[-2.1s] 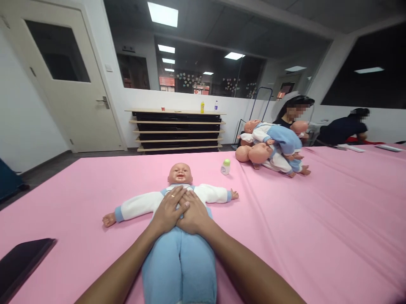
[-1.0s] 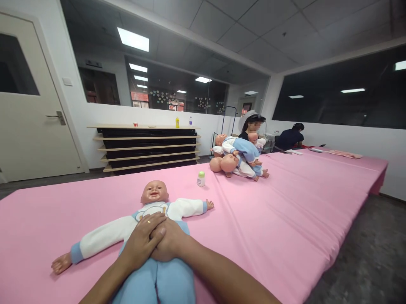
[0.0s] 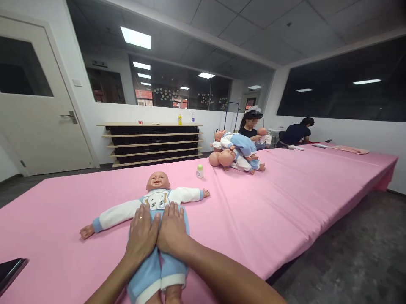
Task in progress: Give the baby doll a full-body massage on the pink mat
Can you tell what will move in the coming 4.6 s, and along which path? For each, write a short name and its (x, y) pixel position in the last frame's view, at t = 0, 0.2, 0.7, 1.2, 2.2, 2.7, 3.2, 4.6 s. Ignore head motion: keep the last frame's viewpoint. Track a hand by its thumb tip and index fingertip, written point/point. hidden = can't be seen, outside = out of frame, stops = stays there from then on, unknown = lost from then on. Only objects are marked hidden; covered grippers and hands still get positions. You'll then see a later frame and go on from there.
left hand: (158, 215)/(151, 201) (162, 214)/(164, 197) (167, 206)/(163, 193) (159, 217)/(145, 207) (164, 205)/(151, 197) (155, 229)/(147, 209) (165, 204)/(166, 193) (164, 203)/(163, 195)
right hand: (158, 227)/(167, 202) (152, 219)/(152, 197) (153, 214)/(156, 195) (161, 228)/(169, 206) (161, 213)/(171, 196) (157, 235)/(165, 211) (150, 214)/(149, 197) (149, 219)/(147, 198)

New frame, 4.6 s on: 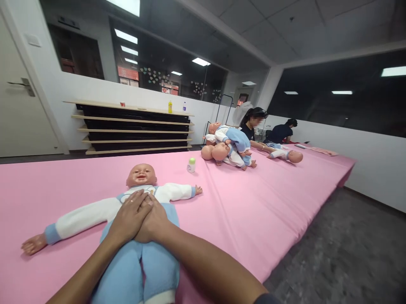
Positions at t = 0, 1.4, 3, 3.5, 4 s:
right hand: (130, 223)/(129, 197) (132, 224)/(132, 196) (194, 184)/(193, 177) (176, 182)/(186, 176) (180, 186)/(185, 177)

